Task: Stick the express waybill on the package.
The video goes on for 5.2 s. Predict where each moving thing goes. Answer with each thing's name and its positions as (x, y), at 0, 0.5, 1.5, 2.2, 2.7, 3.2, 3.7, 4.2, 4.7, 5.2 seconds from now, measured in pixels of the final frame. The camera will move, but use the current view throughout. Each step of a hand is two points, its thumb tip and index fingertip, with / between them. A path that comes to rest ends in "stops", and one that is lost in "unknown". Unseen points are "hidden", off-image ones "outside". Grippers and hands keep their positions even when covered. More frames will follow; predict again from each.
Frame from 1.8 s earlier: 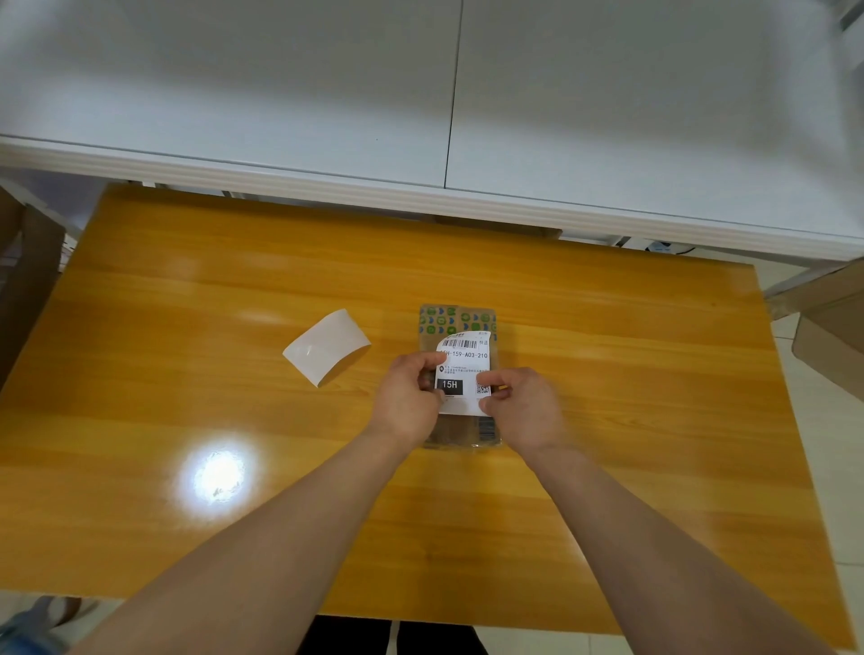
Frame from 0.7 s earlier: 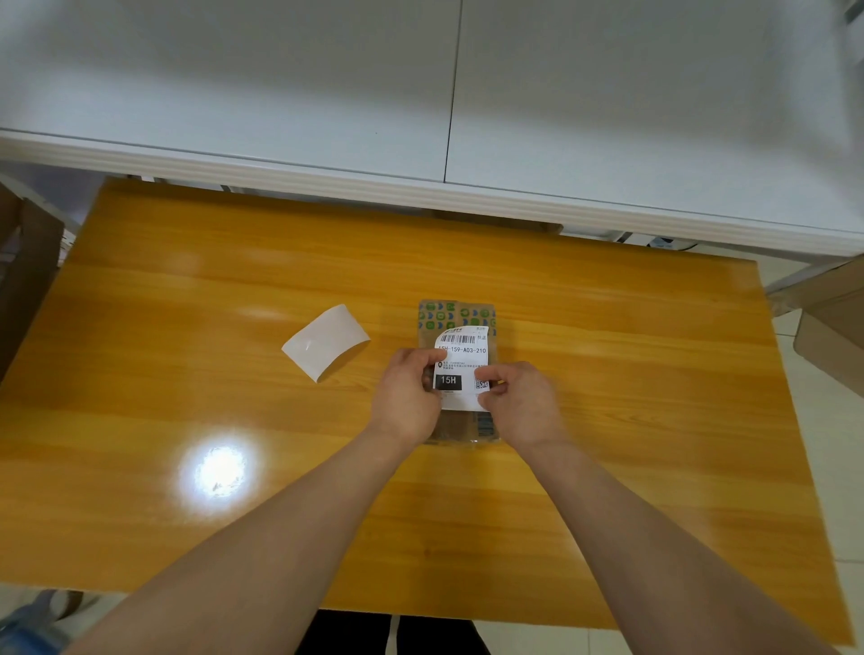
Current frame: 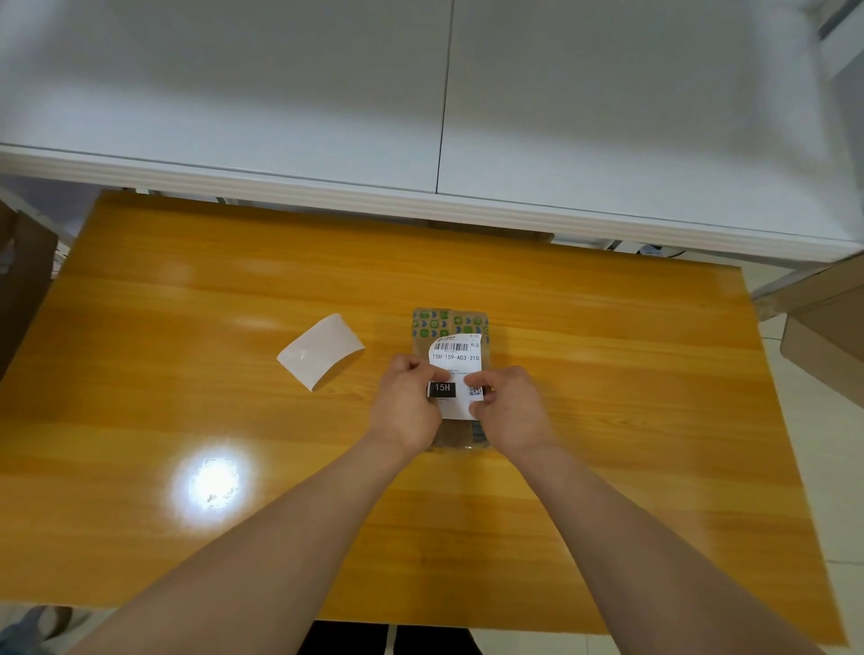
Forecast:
left hand: (425, 397)/(441, 371) (421, 404)/(441, 369) (425, 406)/(438, 366) (429, 403)/(447, 360) (426, 394)/(444, 357) (445, 380)/(446, 341) (452, 377)/(457, 334) (446, 383)/(449, 344) (436, 413)/(449, 352) (449, 421)/(449, 355)
right hand: (480, 405)/(469, 380) (487, 414)/(466, 376) (473, 406)/(454, 377) (469, 399)/(456, 373) (468, 386)/(461, 341) (466, 379)/(464, 337) (477, 372)/(480, 329) (468, 385)/(482, 373) (468, 418)/(479, 400) (468, 423)/(479, 404)

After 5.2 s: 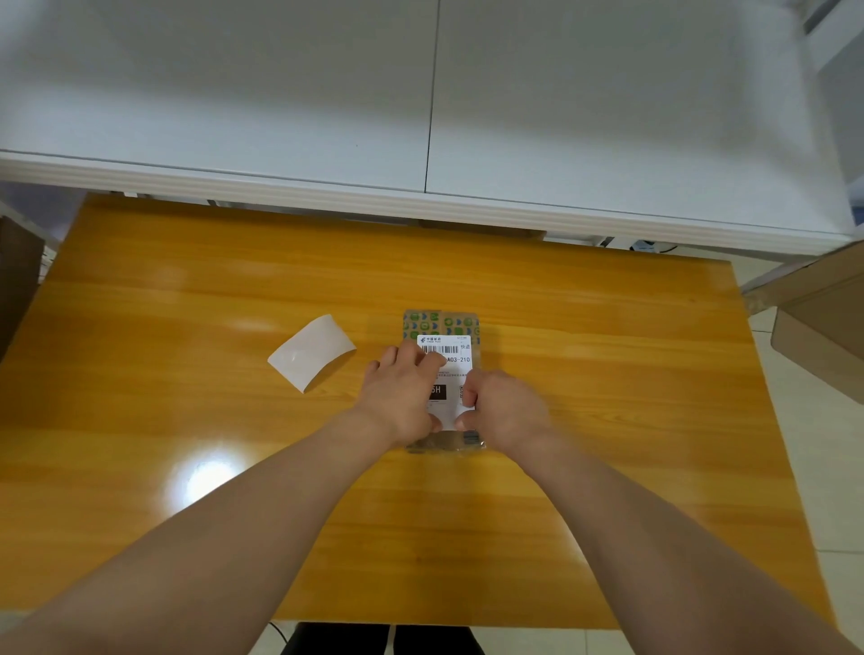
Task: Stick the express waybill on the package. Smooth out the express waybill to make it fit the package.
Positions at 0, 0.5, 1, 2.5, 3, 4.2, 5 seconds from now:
left hand: (441, 421)/(440, 355) (437, 389)/(431, 348) (445, 379)/(409, 303) (418, 351)/(412, 312) (460, 388)/(437, 307) (446, 349)/(437, 311) (458, 388)/(453, 315)
right hand: (460, 422)/(470, 403) (465, 397)/(477, 396) (439, 381)/(450, 328) (444, 334)/(448, 314) (448, 390)/(464, 315) (466, 351)/(464, 317) (457, 391)/(461, 320)

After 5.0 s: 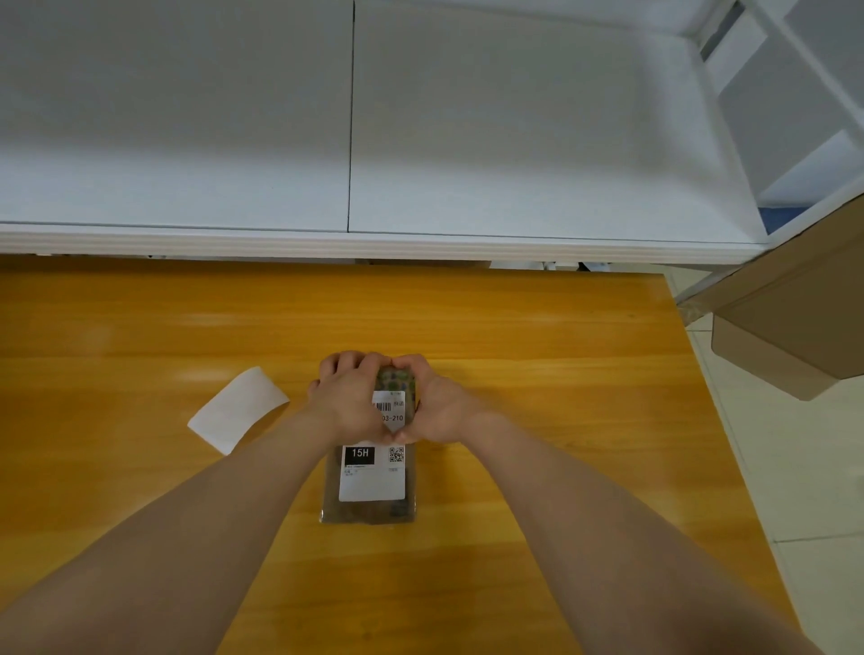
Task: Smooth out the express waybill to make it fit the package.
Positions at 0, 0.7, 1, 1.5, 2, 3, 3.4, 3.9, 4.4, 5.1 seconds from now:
left hand: (396, 437)/(386, 357) (385, 387)/(383, 358) (383, 381)/(384, 358) (354, 391)/(378, 363) (378, 394)/(356, 353) (368, 367)/(363, 348) (388, 395)/(366, 339) (398, 419)/(381, 351) (399, 414)/(379, 349) (412, 438)/(408, 382)
right hand: (395, 441)/(396, 361) (403, 384)/(397, 366) (404, 383)/(394, 366) (396, 385)/(390, 364) (390, 397)/(414, 371) (379, 408)/(385, 397) (394, 399)/(393, 394) (390, 429)/(395, 414) (410, 425)/(401, 408) (410, 447)/(409, 417)

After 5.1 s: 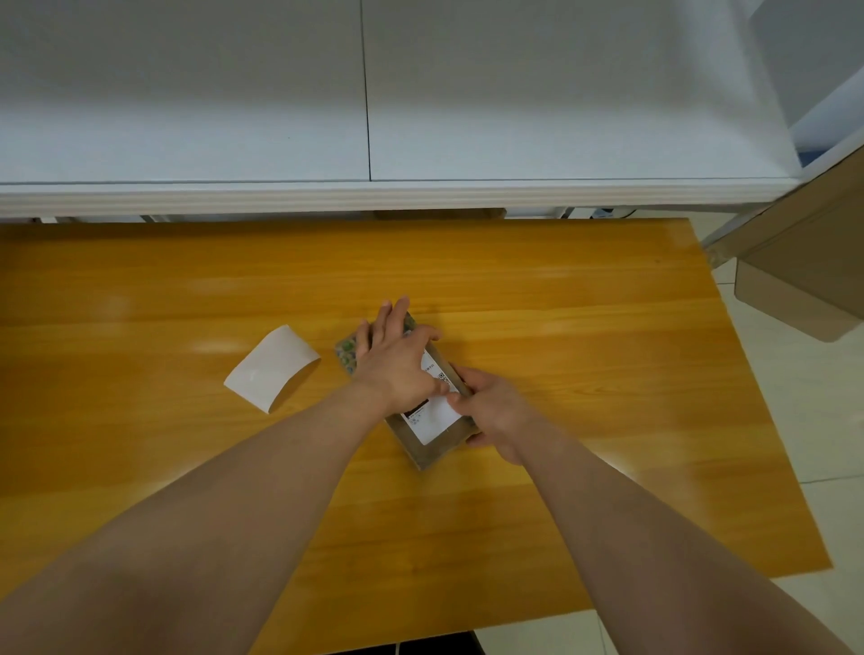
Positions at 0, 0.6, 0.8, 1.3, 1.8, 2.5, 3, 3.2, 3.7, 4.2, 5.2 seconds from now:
white printed waybill: (417, 388) (417, 390) (418, 390) (417, 386) (401, 370) (391, 369) (392, 369) (392, 369) (395, 370) (396, 370) (416, 370)
brown package with green-patterned tape: (409, 389) (409, 391) (409, 390) (410, 386) (398, 372) (390, 370) (391, 369) (391, 368) (392, 369) (393, 369) (410, 369)
left hand: (449, 384)/(441, 331) (455, 396)/(439, 334) (457, 394)/(439, 336) (454, 394)/(444, 326) (434, 380)/(336, 308) (409, 380)/(365, 386) (402, 424)/(369, 393) (406, 419)/(369, 390) (402, 396)/(368, 388) (395, 425)/(372, 394) (414, 396)/(387, 385)
right hand: (448, 393)/(443, 366) (441, 410)/(444, 375) (453, 405)/(450, 376) (450, 398)/(449, 375) (435, 399)/(443, 376) (406, 381)/(415, 374) (412, 419)/(416, 376) (407, 415)/(413, 373) (401, 388)/(419, 373) (402, 421)/(414, 377) (406, 403)/(431, 377)

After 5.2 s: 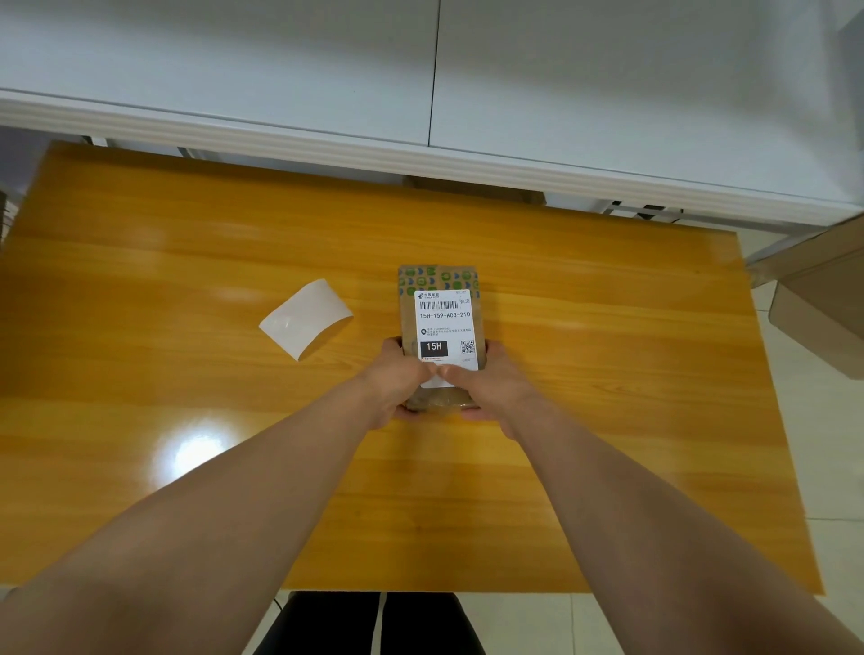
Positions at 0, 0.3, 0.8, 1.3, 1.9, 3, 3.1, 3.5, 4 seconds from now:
white printed waybill: (447, 339) (445, 339) (453, 348) (465, 388) (461, 400) (465, 405) stops
brown package with green-patterned tape: (441, 338) (440, 338) (451, 348) (465, 391) (468, 399) (469, 404) stops
left hand: (443, 364)/(416, 351) (437, 383)/(420, 351) (426, 395)/(434, 360) (408, 370)/(428, 340) (436, 428)/(435, 361) (418, 376)/(435, 366) (419, 377)/(434, 367) (419, 369)/(437, 352) (461, 412)/(449, 353)
right hand: (435, 368)/(460, 349) (437, 383)/(460, 350) (434, 392)/(476, 358) (442, 402)/(448, 333) (436, 416)/(441, 350) (438, 372)/(436, 356) (440, 369)/(436, 356) (458, 379)/(461, 343) (455, 404)/(459, 350)

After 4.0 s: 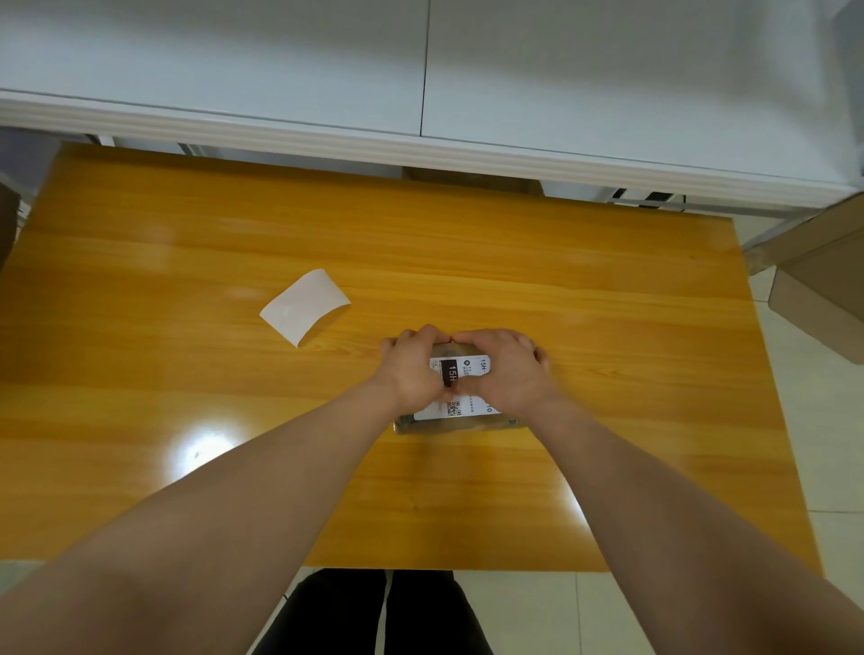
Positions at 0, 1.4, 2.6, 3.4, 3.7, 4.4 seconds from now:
white printed waybill: (462, 386) (447, 370) (449, 373) stops
brown package with green-patterned tape: (466, 386) (451, 371) (451, 372) (442, 377) stops
left hand: (454, 393)/(443, 336) (433, 343)/(437, 318) (446, 332)/(450, 318) (476, 355)/(466, 321) (475, 349)/(466, 322) (461, 326)/(461, 319)
right hand: (448, 384)/(452, 332) (469, 354)/(483, 307) (462, 336)/(458, 313) (472, 376)/(472, 318) (472, 363)/(470, 317) (478, 344)/(461, 313)

